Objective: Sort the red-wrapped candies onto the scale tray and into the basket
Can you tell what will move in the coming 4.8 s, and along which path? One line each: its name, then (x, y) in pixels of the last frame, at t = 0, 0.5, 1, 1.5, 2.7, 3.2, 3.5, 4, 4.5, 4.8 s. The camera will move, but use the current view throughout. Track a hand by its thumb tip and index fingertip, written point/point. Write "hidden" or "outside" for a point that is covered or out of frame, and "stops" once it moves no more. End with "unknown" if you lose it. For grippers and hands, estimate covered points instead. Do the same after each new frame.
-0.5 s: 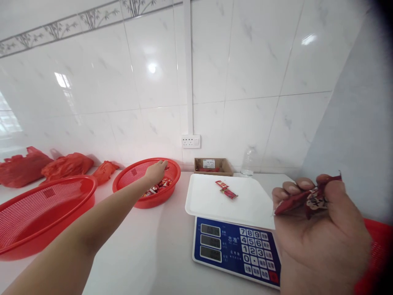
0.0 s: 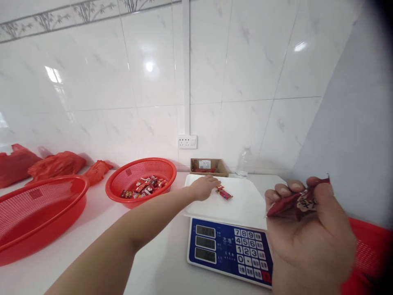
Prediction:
dark red packet with white label: (307, 201) (308, 202) (309, 203) (310, 204) (230, 185) (227, 185) (220, 192) (210, 206) (207, 206) (203, 203)
red packet with patterned white edges: (283, 205) (284, 207) (285, 207) (284, 207) (212, 191) (202, 186) (198, 185) (204, 188) (204, 188) (199, 183)
left hand: (208, 188)/(220, 184) (193, 178)/(193, 173) (185, 176)/(184, 171) (219, 193)/(221, 192) (212, 190)/(217, 185) (200, 185)/(205, 185) (196, 183)/(199, 174) (207, 191)/(211, 195) (204, 190)/(209, 197) (199, 186)/(203, 195)
right hand: (317, 182)/(311, 182) (319, 183)/(313, 184) (319, 183)/(313, 184) (323, 183)/(316, 184) (232, 177)/(225, 177) (220, 180)/(222, 186) (220, 177)/(214, 180) (205, 187)/(205, 187) (207, 189)/(208, 206) (203, 188)/(209, 205)

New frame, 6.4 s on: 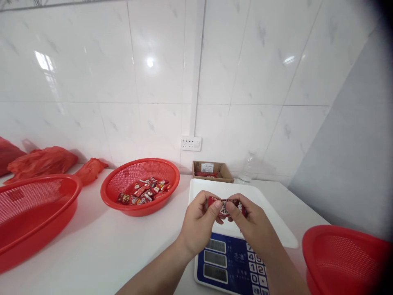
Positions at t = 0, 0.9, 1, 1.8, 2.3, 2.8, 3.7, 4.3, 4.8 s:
dark red packet with white label: (223, 206) (223, 207) (221, 202) (223, 212) (223, 225) (221, 226) (216, 217) (216, 209) (216, 211)
left hand: (222, 199)/(220, 205) (217, 197)/(216, 211) (222, 201)/(222, 206) (226, 209)/(226, 214) (225, 205)/(219, 218) (221, 199)/(218, 219) (213, 194)/(214, 211) (223, 201)/(219, 202) (222, 204)/(218, 210)
right hand: (226, 199)/(227, 211) (225, 199)/(226, 210) (226, 198)/(227, 206) (227, 202)/(230, 211) (228, 204)/(235, 225) (224, 206)/(230, 225) (219, 206)/(224, 220) (222, 204)/(220, 214) (220, 206)/(222, 218)

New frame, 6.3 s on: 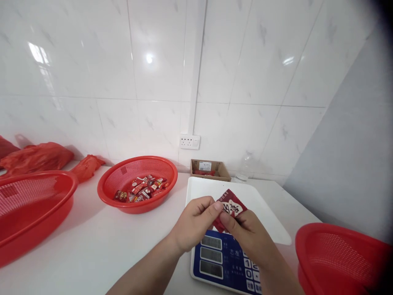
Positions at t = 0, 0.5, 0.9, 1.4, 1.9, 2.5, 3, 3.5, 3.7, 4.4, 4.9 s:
dark red packet with white label: (230, 208) (223, 205) (226, 209) (222, 209) (226, 197) (222, 197) (224, 199) hidden hidden hidden hidden
left hand: (222, 201)/(217, 221) (217, 198)/(208, 217) (223, 205)/(219, 227) (215, 197)/(215, 221) (217, 198)/(216, 214) (215, 196)/(209, 217) (205, 188)/(206, 196) (235, 223)/(236, 214) (227, 208)/(229, 210) (226, 203)/(226, 206) (233, 212)/(223, 218)
right hand: (217, 213)/(221, 229) (217, 212)/(216, 224) (216, 221)/(215, 228) (220, 204)/(222, 219) (222, 202)/(222, 216) (214, 208)/(211, 210) (226, 193)/(224, 198) (244, 187)/(236, 183) (239, 188)/(233, 184) (226, 196)/(225, 210) (225, 198)/(228, 216)

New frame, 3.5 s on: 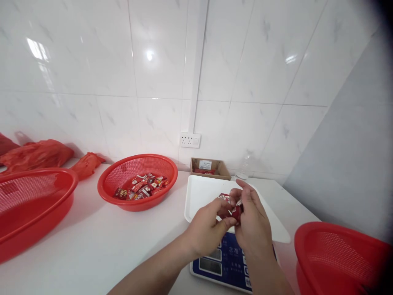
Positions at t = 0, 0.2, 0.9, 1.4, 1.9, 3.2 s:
left hand: (235, 221)/(236, 212) (227, 206)/(229, 208) (226, 201)/(226, 204) (233, 210)/(223, 216) (225, 200)/(222, 218) (207, 188)/(205, 180)
right hand: (245, 185)/(236, 181) (239, 187)/(234, 182) (226, 194)/(225, 209) (226, 197)/(229, 214) (227, 198)/(223, 211) (223, 204)/(217, 197)

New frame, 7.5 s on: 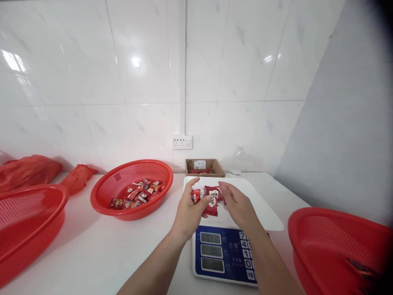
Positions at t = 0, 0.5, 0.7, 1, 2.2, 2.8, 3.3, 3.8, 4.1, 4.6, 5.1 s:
dark red packet with white label: (211, 200) (219, 196) (218, 196) (217, 197) (221, 204) hidden hidden hidden (220, 205) stops
pale pink candy: hidden hidden (212, 214) (217, 220) (202, 195) (206, 197) (210, 199) (211, 200) (220, 191) (233, 211) hidden
bright red candy: (195, 196) (201, 202) (201, 203) (199, 201) (190, 196) (196, 201) hidden hidden hidden (197, 194) (211, 198)
left hand: (212, 195)/(200, 180) (218, 198)/(212, 201) (215, 195)/(212, 204) (218, 196)/(214, 209) (201, 189)/(197, 182) (211, 193)/(208, 202) (212, 193)/(207, 208) (206, 190)/(204, 203) (201, 187)/(202, 196) (203, 197)/(197, 185) (217, 198)/(210, 193)
right hand: (221, 187)/(216, 186) (222, 185)/(223, 197) (222, 186)/(221, 195) (218, 189)/(218, 203) (223, 188)/(224, 187) (212, 198)/(220, 212) (207, 201)/(216, 215) (210, 195)/(215, 212) (223, 189)/(227, 204) (235, 201)/(236, 210) (211, 206)/(213, 218)

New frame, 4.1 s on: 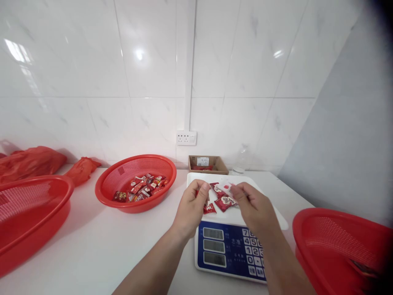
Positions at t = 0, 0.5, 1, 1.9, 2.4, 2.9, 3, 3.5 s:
small red candy with white print: (209, 208) (209, 208) (209, 208) (209, 208) (209, 208) (208, 204) (213, 201) (218, 200)
pale pink candy: (226, 188) (236, 208) hidden hidden (237, 215) stops
bright red candy: hidden (202, 189) (217, 194) (221, 196) (229, 192) hidden hidden hidden
left hand: (207, 182)/(208, 192) (209, 193)/(203, 181) (223, 194)/(216, 189) (214, 187)/(215, 196) (202, 179)/(203, 178) (202, 180)/(204, 178) (202, 180)/(204, 178) (205, 182)/(206, 180)
right hand: (229, 186)/(233, 200) (240, 198)/(240, 207) (217, 202)/(219, 214) (221, 194)/(219, 203) (228, 191)/(226, 187) (210, 205)/(203, 199) (217, 202)/(209, 195) (238, 204)/(231, 190)

